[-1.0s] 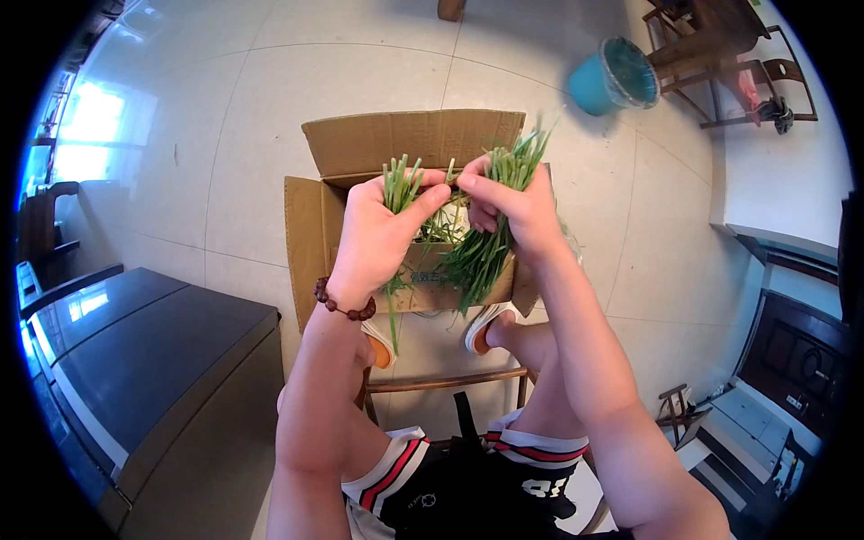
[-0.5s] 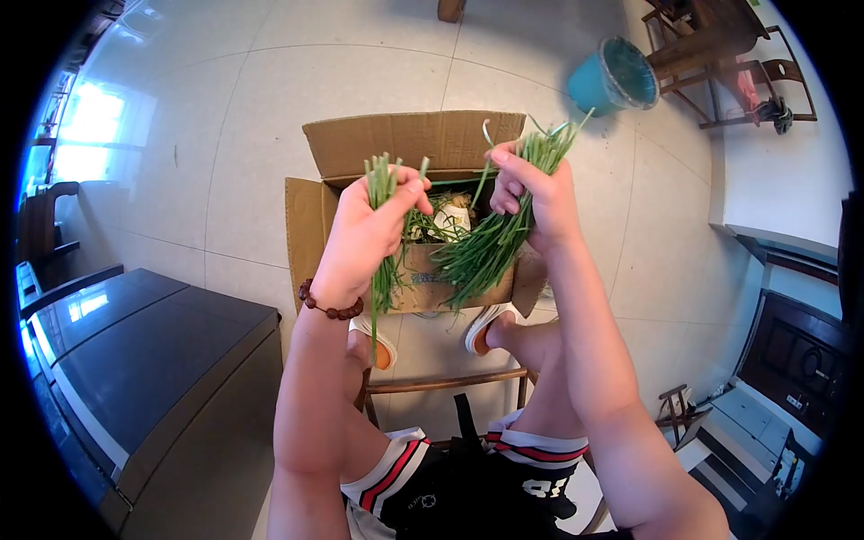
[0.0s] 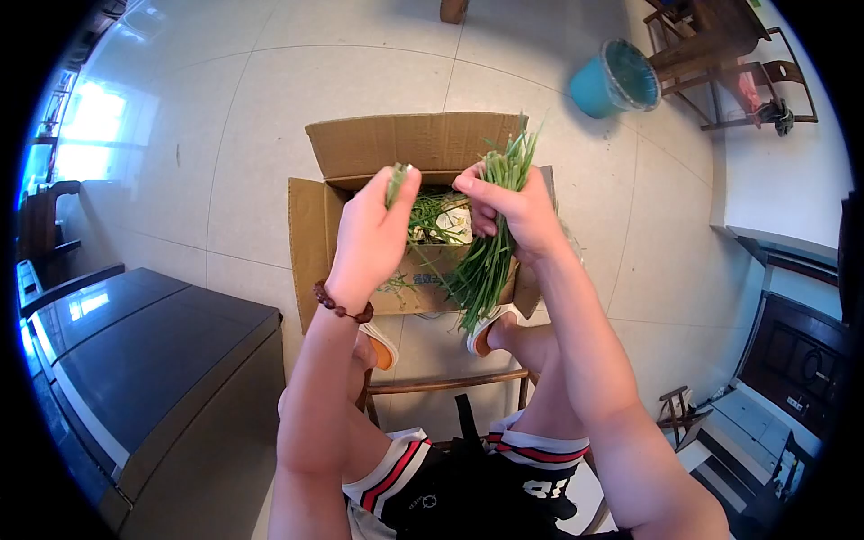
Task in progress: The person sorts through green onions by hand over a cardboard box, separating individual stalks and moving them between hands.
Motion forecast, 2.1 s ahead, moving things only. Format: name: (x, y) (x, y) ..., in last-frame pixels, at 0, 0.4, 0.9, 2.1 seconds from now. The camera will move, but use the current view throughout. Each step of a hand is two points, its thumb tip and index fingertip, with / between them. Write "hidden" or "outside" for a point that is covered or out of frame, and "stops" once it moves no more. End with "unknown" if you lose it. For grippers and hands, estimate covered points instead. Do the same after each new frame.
small bunch of green onions: (396, 209) (395, 227) (408, 207) (376, 216)
left hand: (414, 173)/(409, 201) (410, 168)/(417, 204) (456, 198)/(455, 196) (401, 163)/(409, 171)
right hand: (461, 178)/(470, 186) (453, 197)/(457, 195) (443, 216)/(440, 188) (464, 199)/(463, 201)

